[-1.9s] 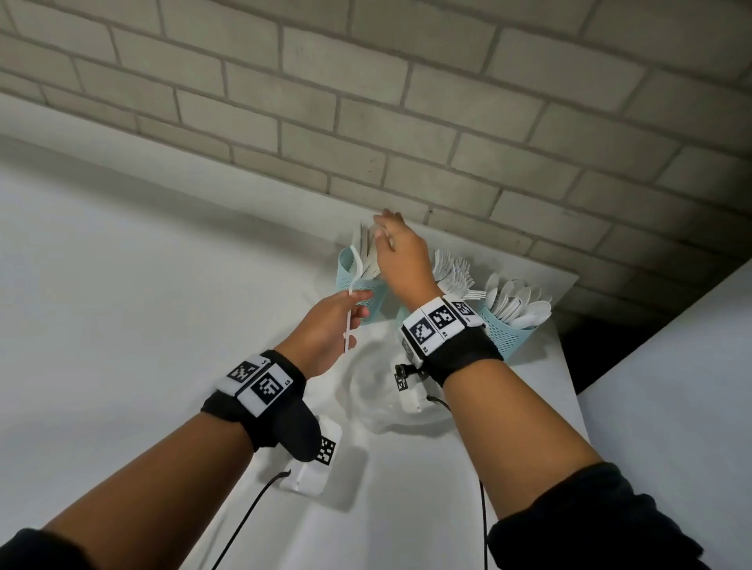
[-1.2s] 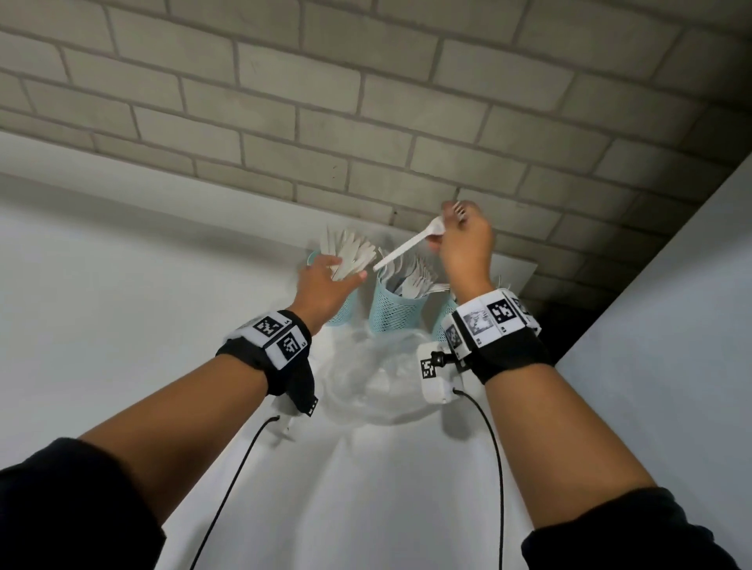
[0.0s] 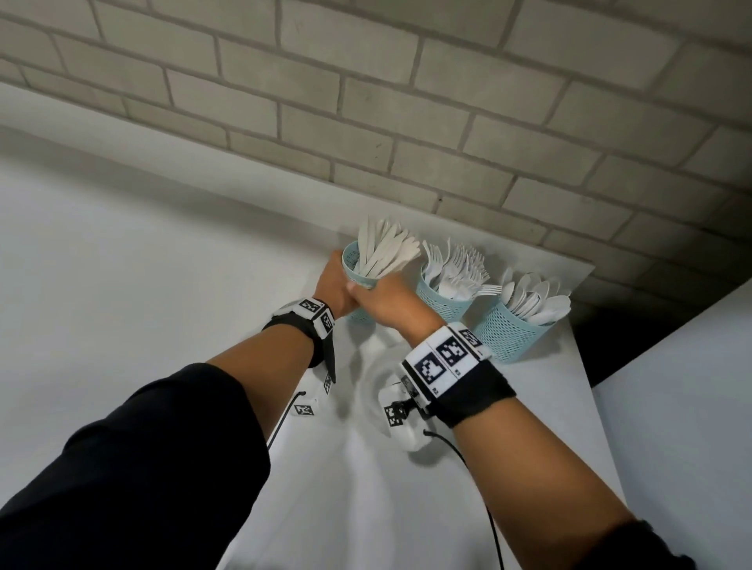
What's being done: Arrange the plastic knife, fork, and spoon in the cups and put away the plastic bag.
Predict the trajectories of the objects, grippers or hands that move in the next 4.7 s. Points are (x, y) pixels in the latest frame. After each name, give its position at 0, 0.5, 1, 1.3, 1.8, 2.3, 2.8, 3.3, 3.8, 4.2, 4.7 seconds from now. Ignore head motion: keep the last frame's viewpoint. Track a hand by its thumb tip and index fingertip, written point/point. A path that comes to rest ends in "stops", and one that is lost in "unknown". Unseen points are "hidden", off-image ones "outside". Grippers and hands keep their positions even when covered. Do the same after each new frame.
blue mesh knife cup: (362, 282) (357, 282) (354, 291) (359, 283) (358, 285) (359, 281) (356, 283) (359, 280) (370, 277) (382, 281) (369, 281)
bunch of white plastic knives: (383, 248) (366, 236) (350, 233) (378, 232) (359, 235) (378, 235) (356, 231) (373, 234) (379, 237) stops
left hand: (373, 279)/(366, 261) (385, 297)/(352, 256) (383, 293)/(352, 258) (379, 298)/(349, 256) (388, 294)/(346, 250) (378, 295)/(349, 256) (390, 289)/(347, 249) (384, 297)/(350, 255) (389, 290)/(351, 246) (407, 290)/(338, 240) (436, 305)/(407, 266)
right hand: (344, 282)/(378, 276) (343, 248)/(385, 237) (336, 240)/(344, 233) (358, 226)/(370, 219) (330, 233)/(389, 202) (357, 212)/(375, 209) (323, 223)/(386, 194) (354, 220)/(368, 223) (381, 192)/(429, 157) (456, 228)/(479, 205) (457, 285)/(481, 273)

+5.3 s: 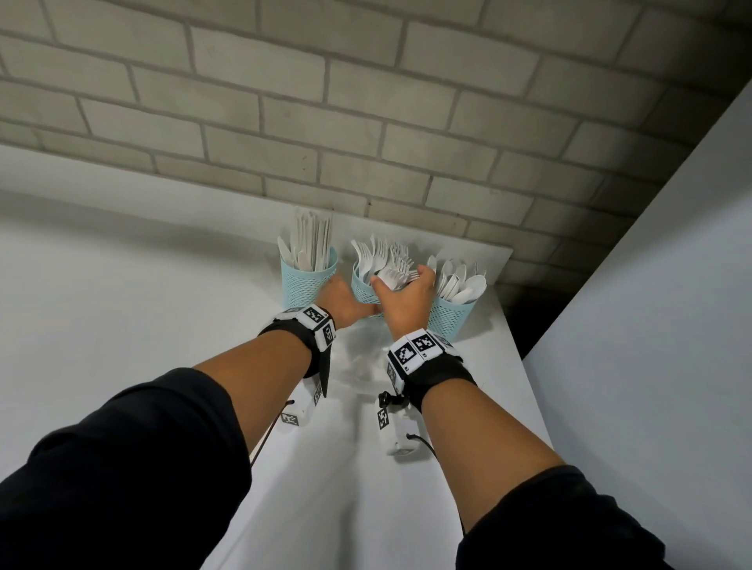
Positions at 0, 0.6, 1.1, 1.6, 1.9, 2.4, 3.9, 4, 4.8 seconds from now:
bunch of white plastic forks: (385, 261) (374, 250) (377, 247) (368, 251) (375, 250) (386, 256) (388, 262) stops
bunch of white plastic spoons: (458, 282) (458, 282) (458, 282) (458, 282) (458, 282) (458, 282) (458, 282) (458, 282) (447, 270)
left hand: (390, 307)/(354, 275) (388, 307)/(361, 272) (391, 307)/(358, 268) (391, 309)/(356, 267) (390, 308)/(355, 269) (390, 308)/(359, 273) (430, 304)/(407, 265) (435, 314)/(417, 279) (465, 319)/(438, 288)
right hand: (373, 277)/(415, 269) (346, 262)/(426, 224) (363, 246)/(387, 217) (339, 257)/(410, 219) (342, 253)/(401, 220) (373, 237)/(426, 221) (426, 256)/(486, 232) (431, 269)/(494, 247) (426, 281)/(479, 249)

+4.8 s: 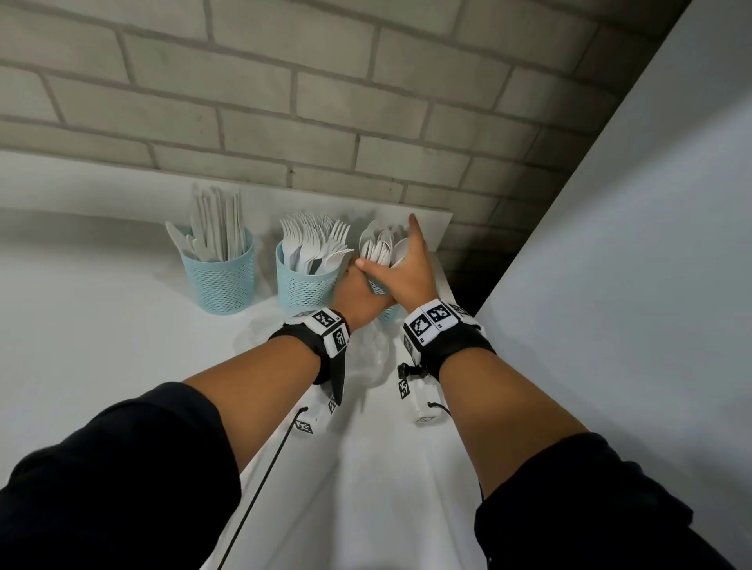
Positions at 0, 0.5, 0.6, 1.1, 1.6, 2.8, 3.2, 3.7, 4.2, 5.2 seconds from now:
clear plastic bag: (367, 355) (367, 355) (367, 355) (367, 355) (367, 355) (367, 355) (367, 355) (367, 355) (367, 355) (294, 356)
bunch of white plastic spoons: (382, 244) (371, 241) (375, 240) (405, 248) (391, 245) (388, 248) (382, 244) (382, 246) (392, 252) (392, 252)
left hand: (405, 295)/(376, 264) (397, 296)/(368, 257) (396, 297)/(368, 262) (399, 296)/(361, 254) (398, 298)/(362, 256) (398, 300)/(363, 257) (398, 298)/(362, 255) (398, 300)/(360, 256) (394, 300)/(369, 290) (272, 277)/(258, 297)
right hand: (360, 259)/(415, 218) (347, 257)/(366, 215) (352, 256)/(367, 229) (397, 234)/(411, 220) (378, 233)/(404, 209) (379, 248)/(394, 229) (358, 252)/(389, 204) (373, 226)/(381, 216) (419, 214)/(435, 211) (324, 292)/(296, 314)

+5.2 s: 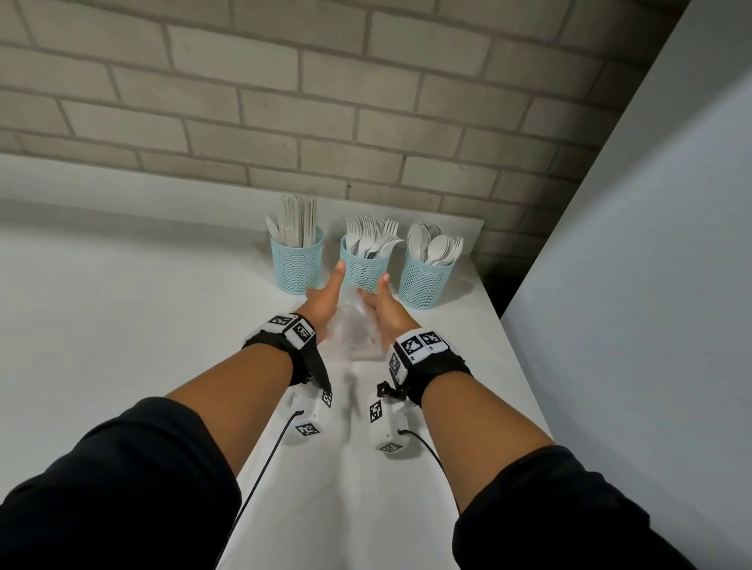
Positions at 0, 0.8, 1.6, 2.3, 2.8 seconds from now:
clear plastic bag: (353, 327) (365, 312) (376, 303) (388, 308) (396, 311)
left hand: (345, 252)/(325, 279) (359, 258)/(349, 285) (369, 255)/(376, 287) (378, 258)/(386, 273) (394, 274)/(402, 300)
right hand: (381, 268)/(356, 292) (391, 266)/(357, 295) (379, 259)/(366, 277) (387, 252)/(358, 274) (397, 271)/(373, 282)

